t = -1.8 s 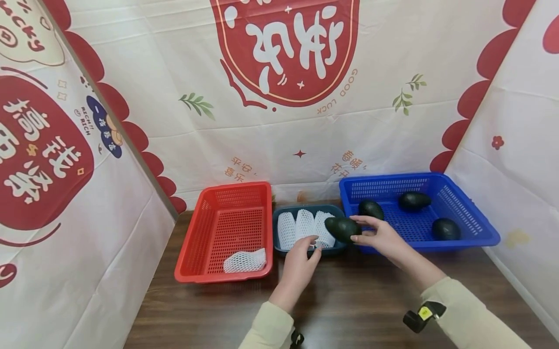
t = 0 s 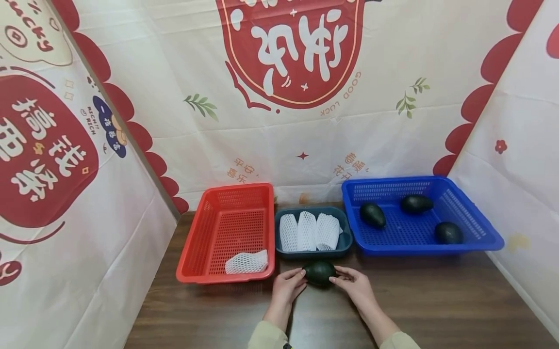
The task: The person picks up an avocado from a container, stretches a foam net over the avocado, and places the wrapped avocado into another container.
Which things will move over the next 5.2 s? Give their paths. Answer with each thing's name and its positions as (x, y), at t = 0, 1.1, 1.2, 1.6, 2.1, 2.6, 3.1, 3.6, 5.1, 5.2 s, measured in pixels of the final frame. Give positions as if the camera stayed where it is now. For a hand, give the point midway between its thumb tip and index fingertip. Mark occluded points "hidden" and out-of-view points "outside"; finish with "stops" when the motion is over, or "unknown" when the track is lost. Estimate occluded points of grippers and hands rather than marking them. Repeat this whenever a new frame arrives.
left hand: (312, 270) (312, 270) (312, 270) (312, 270) (312, 270) (312, 271) (308, 273) (314, 271) (314, 253) (313, 251)
right hand: (340, 271) (341, 271) (341, 271) (342, 271) (341, 272) (341, 272) (344, 273) (339, 259) (351, 228) (350, 227)

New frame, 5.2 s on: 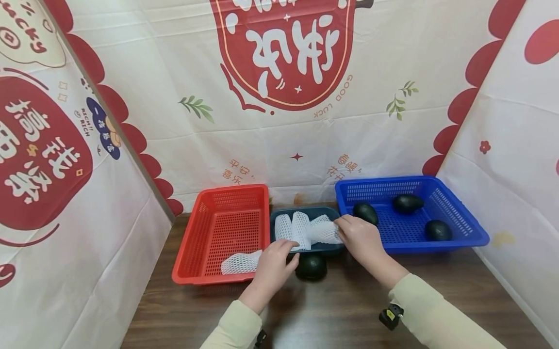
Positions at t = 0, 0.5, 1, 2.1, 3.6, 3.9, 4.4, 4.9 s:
dark green avocado: (311, 268) (311, 268) (311, 268) (307, 268) (328, 244) (328, 244) (320, 247) (313, 249)
white foam net sleeve: (323, 232) (309, 248) (305, 255) (290, 249) (287, 251) (287, 252) (294, 252) (295, 253)
left hand: (308, 250) (312, 250) (315, 256) (292, 248) (289, 249) (288, 249) (297, 248) (307, 251)
right hand: (344, 226) (329, 239) (322, 248) (321, 268) (339, 242) (341, 241) (331, 246) (322, 249)

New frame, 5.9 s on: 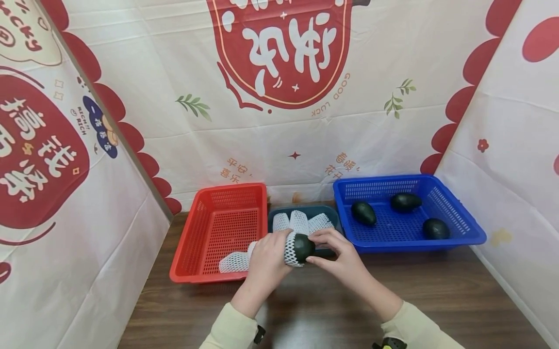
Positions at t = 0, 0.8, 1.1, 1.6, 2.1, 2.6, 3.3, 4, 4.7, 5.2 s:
dark green avocado: (300, 248) (297, 250) (297, 249) (300, 250) (307, 240) (299, 236) (296, 240) (295, 236) (284, 234) (257, 236)
white foam net sleeve: (288, 250) (293, 250) (293, 249) (296, 249) (298, 234) (296, 228) (294, 232) (293, 228) (283, 227) (257, 230)
left hand: (306, 244) (312, 243) (312, 243) (312, 246) (303, 245) (297, 234) (300, 230) (300, 228) (293, 227) (266, 229)
right hand: (316, 251) (311, 251) (313, 246) (307, 248) (321, 242) (316, 248) (311, 247) (313, 245) (305, 250) (289, 254)

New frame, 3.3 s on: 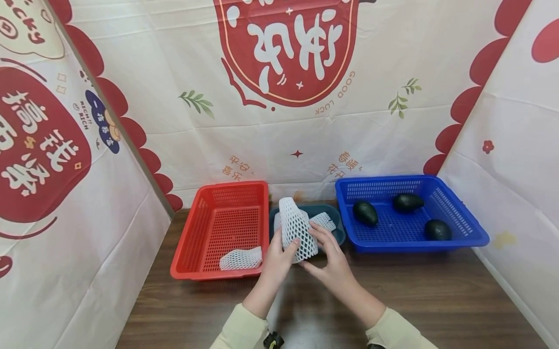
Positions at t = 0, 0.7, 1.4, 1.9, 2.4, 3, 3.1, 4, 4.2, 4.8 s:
dark green avocado: (299, 239) (298, 235) (287, 233) (259, 234) (227, 234) (210, 250) (210, 252) stops
white foam net sleeve: (296, 231) (296, 227) (286, 226) (259, 229) (227, 229) (209, 244) (209, 246) (212, 250) stops
left hand: (303, 229) (302, 227) (296, 226) (269, 228) (234, 232) (218, 244) (218, 247) (217, 259) stops
right hand: (314, 247) (315, 244) (308, 249) (291, 253) (265, 275) stops

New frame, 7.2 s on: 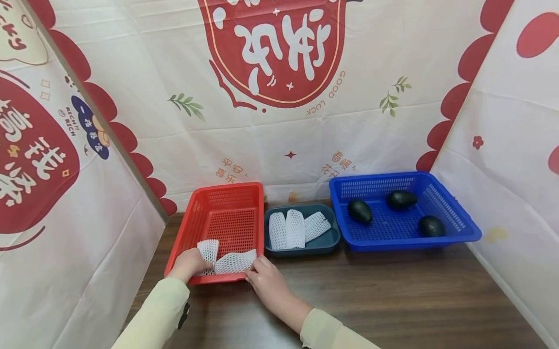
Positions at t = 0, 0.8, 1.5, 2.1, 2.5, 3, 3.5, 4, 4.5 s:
left hand: (217, 267) (214, 269) (209, 260) (234, 243) (268, 243) (303, 240) (325, 238) (330, 240) (331, 239)
right hand: (253, 275) (253, 274) (252, 274) (290, 250) (325, 234) (353, 214) (364, 205) (363, 206) (363, 214)

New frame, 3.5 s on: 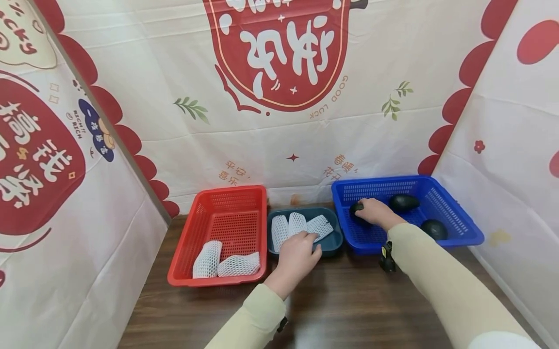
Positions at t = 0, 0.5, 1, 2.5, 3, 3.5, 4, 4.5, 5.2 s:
dark green avocado: (359, 213) (358, 213) (359, 220) (355, 214) (330, 228) (315, 242) (312, 257) (308, 266) (309, 267)
left hand: (328, 240) (333, 242) (334, 242) (324, 240) (318, 240) (309, 247) (305, 260) (302, 268) (303, 268)
right hand: (366, 208) (365, 209) (365, 217) (362, 207) (340, 223) (332, 240) (333, 258) (329, 266) (330, 266)

